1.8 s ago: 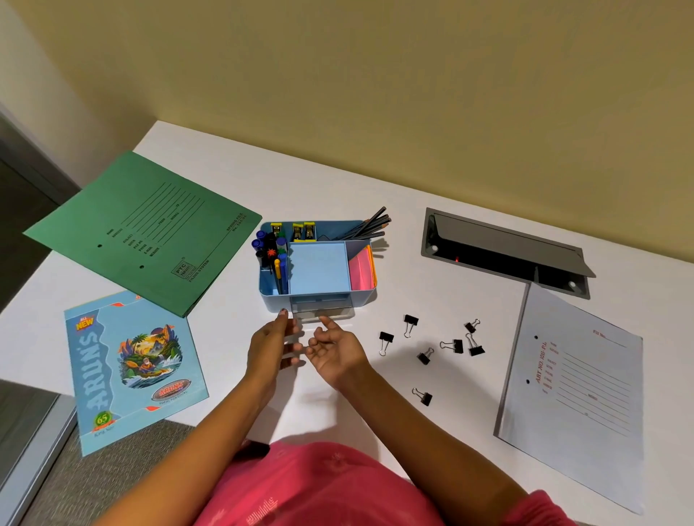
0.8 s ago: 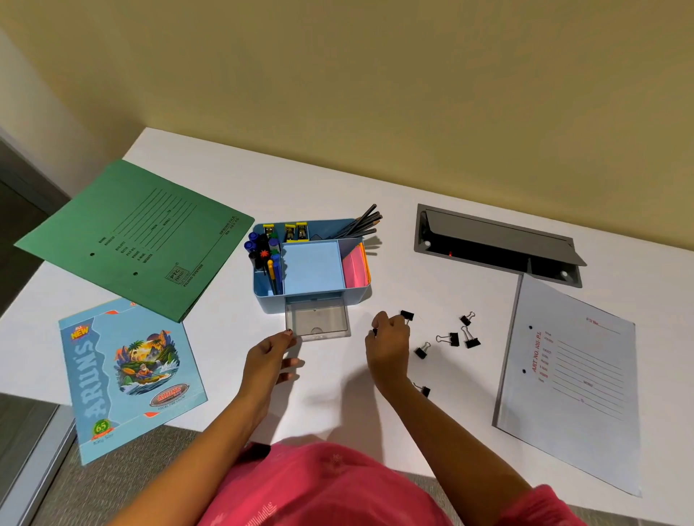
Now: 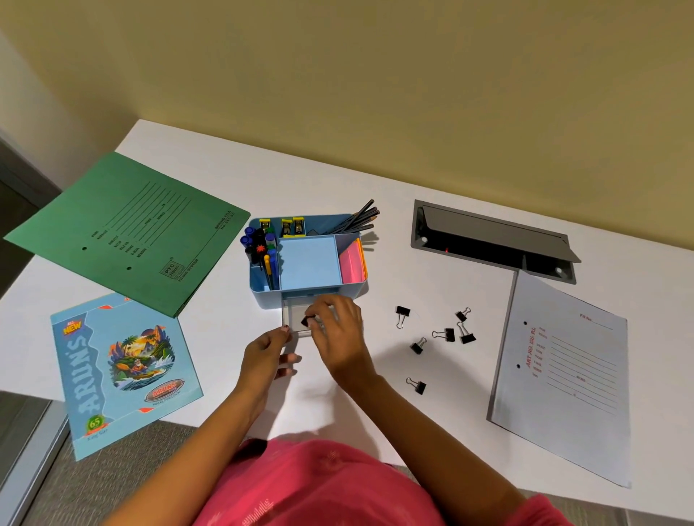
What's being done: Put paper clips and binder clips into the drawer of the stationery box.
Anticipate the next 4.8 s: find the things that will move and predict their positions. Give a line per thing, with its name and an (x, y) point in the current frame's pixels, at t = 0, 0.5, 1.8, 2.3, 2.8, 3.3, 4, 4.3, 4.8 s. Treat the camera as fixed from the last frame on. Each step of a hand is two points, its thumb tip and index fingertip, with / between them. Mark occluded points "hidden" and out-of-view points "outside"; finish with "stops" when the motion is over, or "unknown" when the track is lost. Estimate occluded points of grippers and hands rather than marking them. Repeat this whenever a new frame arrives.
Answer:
clear plastic drawer: (300, 314) (314, 314) (315, 316) (315, 316) (310, 316) (315, 316) (311, 318) (313, 319) (316, 317)
black binder clip: (418, 386) (415, 381) (292, 319) stops
black binder clip: (418, 347) (418, 347) (420, 347) (362, 316) (325, 313) stops
black binder clip: (447, 335) (447, 335) (447, 335) (447, 335) (447, 335) (441, 336) (369, 325) (332, 319) (332, 320)
right hand: (318, 314)/(314, 309) (414, 391)/(411, 372) (410, 341)/(433, 341) (361, 318)/(363, 316) (330, 309)/(329, 301) (443, 356)/(441, 328) (343, 314)/(331, 296) (352, 314)/(337, 303) (460, 343)/(470, 330)

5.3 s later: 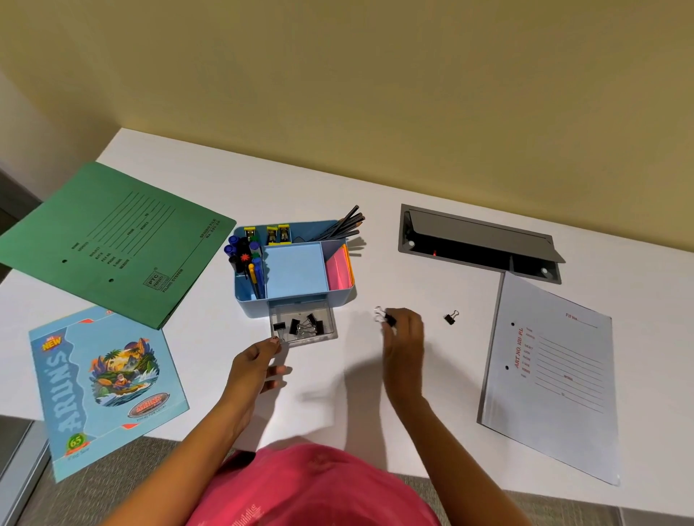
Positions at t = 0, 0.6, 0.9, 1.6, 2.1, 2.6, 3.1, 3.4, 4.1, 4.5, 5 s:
black binder clip: (387, 319) (295, 330) (297, 334) (297, 334) (297, 334) (297, 334) (297, 334) (297, 334) hidden hidden hidden
black binder clip: (450, 318) (450, 318) (450, 318) (442, 327) (348, 320) (303, 325) (303, 325) (303, 325) hidden hidden hidden
black binder clip: (391, 319) (391, 319) (391, 319) (391, 319) (391, 319) (388, 322) (386, 326) (362, 313) (304, 321) (304, 314) hidden
right hand: (390, 324)/(387, 311) (308, 328)/(298, 312) (382, 313)/(369, 299) (443, 340)/(437, 342) (342, 320)/(341, 321) (367, 306)/(364, 295) (388, 332)/(386, 326) (365, 321)/(363, 312) (300, 324)/(295, 318) (305, 333)/(317, 285) (300, 319)/(301, 295)

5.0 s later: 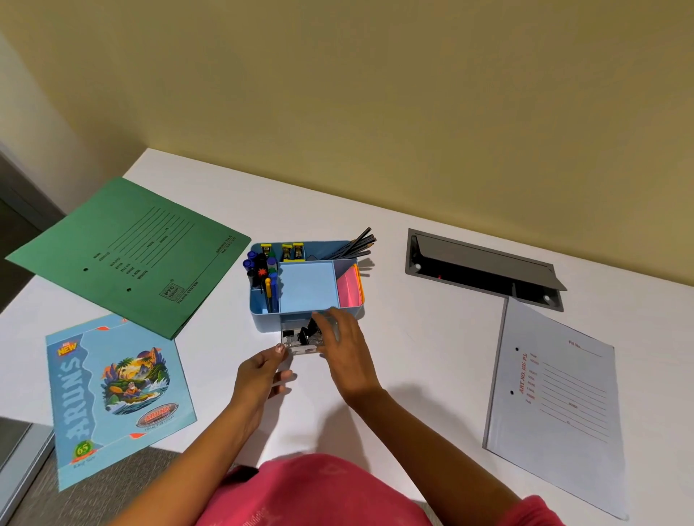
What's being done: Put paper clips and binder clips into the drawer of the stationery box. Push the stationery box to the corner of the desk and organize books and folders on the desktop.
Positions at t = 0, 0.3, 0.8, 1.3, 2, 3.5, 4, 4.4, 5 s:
blue stationery box: (307, 286) (307, 286) (307, 286) (307, 286) (307, 286) (305, 275) (287, 203) (278, 187) (284, 186)
clear plastic drawer: (303, 336) (303, 328) (301, 321) (276, 211) stops
left hand: (284, 345)/(290, 351) (280, 345)/(288, 348) (273, 347)/(283, 348) (240, 303)/(239, 301) (251, 295)/(258, 307) (244, 289)/(256, 292) (224, 202)/(238, 207) (220, 186)/(231, 191) (230, 184)/(239, 187)
right hand: (312, 334)/(313, 311) (321, 351)/(319, 309) (318, 332)/(319, 310) (355, 286)/(359, 275) (364, 280)/(361, 291) (357, 291)/(351, 288) (333, 219)/(335, 220) (318, 205)/(320, 206) (322, 207)/(324, 210)

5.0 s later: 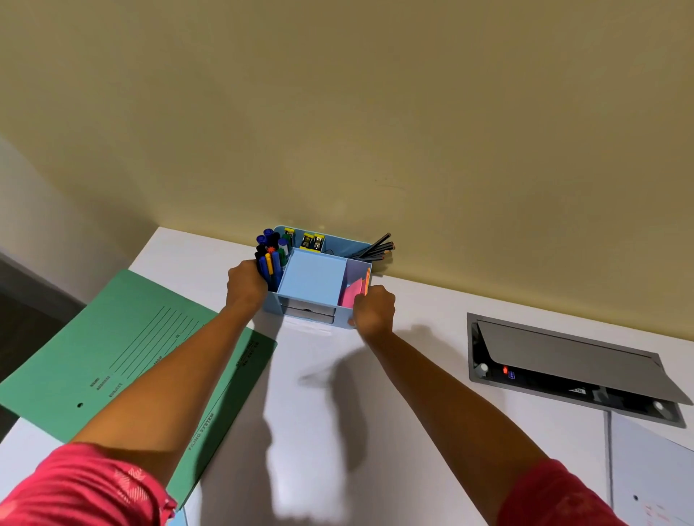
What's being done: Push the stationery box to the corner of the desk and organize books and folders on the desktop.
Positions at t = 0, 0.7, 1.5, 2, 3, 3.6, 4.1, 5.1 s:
blue illustrated notebook: (177, 518) (177, 518) (177, 518) outside outside (251, 465) (384, 434) (409, 352)
left hand: (250, 280)/(261, 280) (259, 291)/(248, 286) outside/(229, 500) outside outside outside (321, 525)/(317, 505) (379, 379)/(372, 372)
right hand: (361, 299)/(362, 299) (366, 291)/(380, 294) (305, 504)/(305, 500) outside outside outside/(303, 513) (432, 502)/(440, 486) (448, 373)/(456, 374)

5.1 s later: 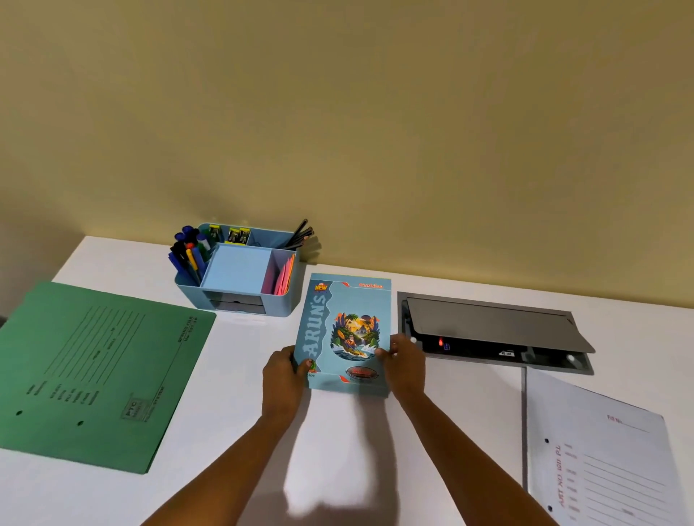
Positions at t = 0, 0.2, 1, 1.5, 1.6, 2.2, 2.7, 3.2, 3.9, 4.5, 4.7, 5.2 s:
blue illustrated notebook: (345, 333) (341, 320) stops
white file folder: (605, 460) (605, 460) (605, 460) (605, 460) (605, 460) (605, 460) (605, 460) (583, 477) (573, 490) (468, 463) (404, 484) (366, 525)
left hand: (310, 360)/(305, 355) (306, 346)/(299, 337) (317, 374)/(310, 335) (311, 379)/(301, 341) (306, 390)/(294, 351) (285, 499)/(287, 454) (302, 523)/(308, 502) outside/(456, 504) outside outside outside outside
right hand: (377, 348)/(385, 348) (378, 338)/(383, 335) (353, 367)/(363, 341) (360, 378)/(366, 350) (362, 392)/(368, 359) (379, 506)/(379, 460) outside/(436, 515) outside outside outside/(559, 511) outside/(484, 508) outside

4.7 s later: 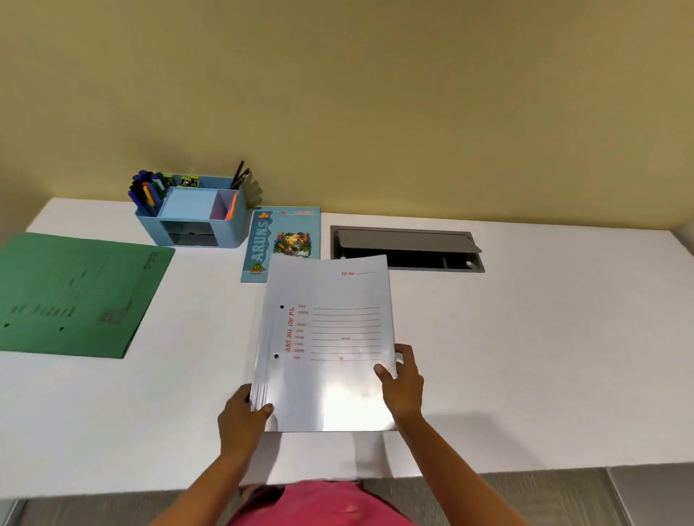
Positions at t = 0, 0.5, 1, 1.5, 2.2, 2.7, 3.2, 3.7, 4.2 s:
white file folder: (326, 339) (297, 366) (278, 358) (278, 358) (278, 358) (278, 358) (278, 358) (285, 453) hidden
green file folder: (74, 293) (74, 293) (74, 293) (74, 298) (129, 272) (301, 328) (317, 360) (313, 354) (321, 283)
left hand: (270, 406)/(266, 392) (230, 423)/(231, 432) (127, 356)/(105, 372) (95, 336)/(98, 344) (100, 391)/(98, 368) (203, 425)/(213, 397) (239, 444)/(228, 414) (250, 381)/(241, 378) (264, 323)/(242, 297)
right hand: (376, 368)/(388, 351) (347, 394)/(367, 373) (190, 338)/(176, 312) (152, 351)/(125, 331) (236, 242)/(219, 256) (342, 358)/(346, 358) (363, 369)/(375, 371) (357, 373)/(364, 357) (370, 335)/(384, 302)

